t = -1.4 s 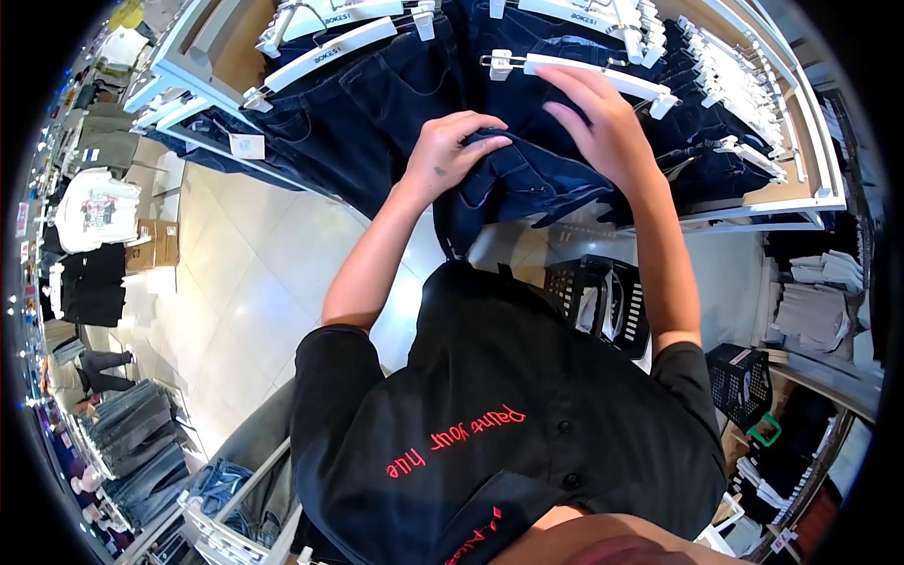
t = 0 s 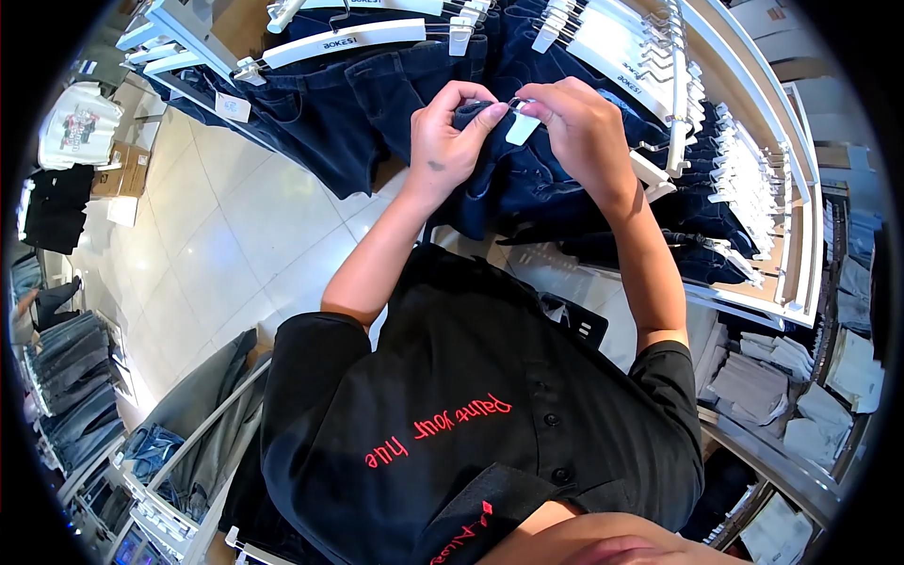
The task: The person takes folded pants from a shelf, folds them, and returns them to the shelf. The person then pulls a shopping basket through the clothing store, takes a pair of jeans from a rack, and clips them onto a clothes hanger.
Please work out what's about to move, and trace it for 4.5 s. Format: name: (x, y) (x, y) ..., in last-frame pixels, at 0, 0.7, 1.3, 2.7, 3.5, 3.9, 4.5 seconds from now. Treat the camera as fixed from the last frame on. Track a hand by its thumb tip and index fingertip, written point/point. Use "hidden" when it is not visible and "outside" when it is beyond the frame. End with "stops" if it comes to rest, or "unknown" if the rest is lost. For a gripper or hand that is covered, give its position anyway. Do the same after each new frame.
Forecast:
dark blue jeans: (511, 181) (511, 181) (520, 185) (579, 232) (574, 230) (582, 230) (555, 212)
white clip hanger: (593, 138) (609, 133) (613, 141) (641, 166) stops
left hand: (504, 108)/(492, 101) (508, 122)/(495, 118) (506, 126)/(495, 112) (555, 154)/(555, 136) (558, 148)/(558, 133) (553, 149)/(555, 133) (528, 168)/(520, 133)
right hand: (525, 109)/(525, 97) (537, 190)/(546, 174) (530, 159)/(541, 139) (558, 188)/(568, 181) (556, 173)/(570, 170) stops

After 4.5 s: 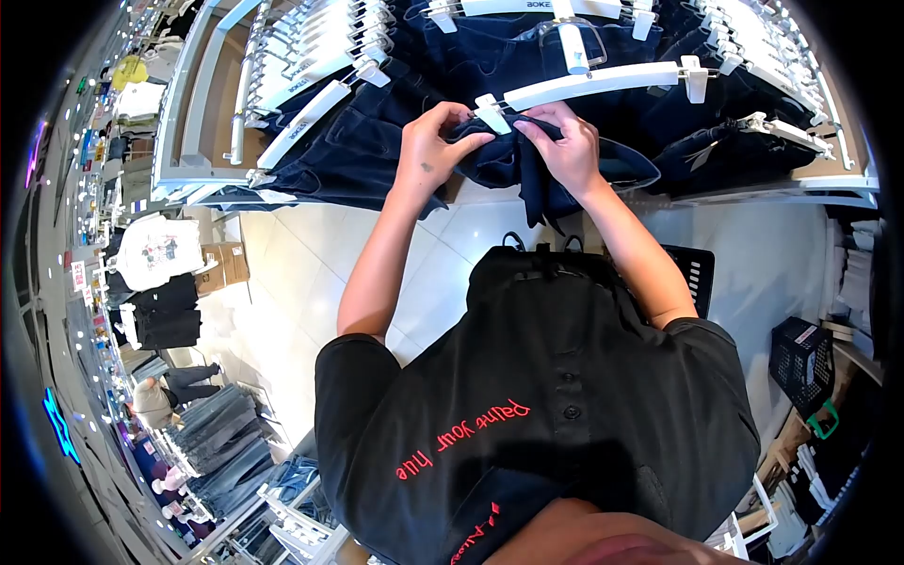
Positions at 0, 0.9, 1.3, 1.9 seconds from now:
dark blue jeans: (540, 169) (492, 177) (495, 172) (495, 168)
white clip hanger: (593, 82) (538, 89) (550, 98) (546, 91)
left hand: (490, 143)/(469, 116) (471, 132)/(462, 123) (474, 126)/(469, 122) (464, 117)/(462, 121)
right hand: (520, 126)/(532, 116) (464, 132)/(460, 113) (464, 122)/(468, 104) (460, 111)/(458, 95)

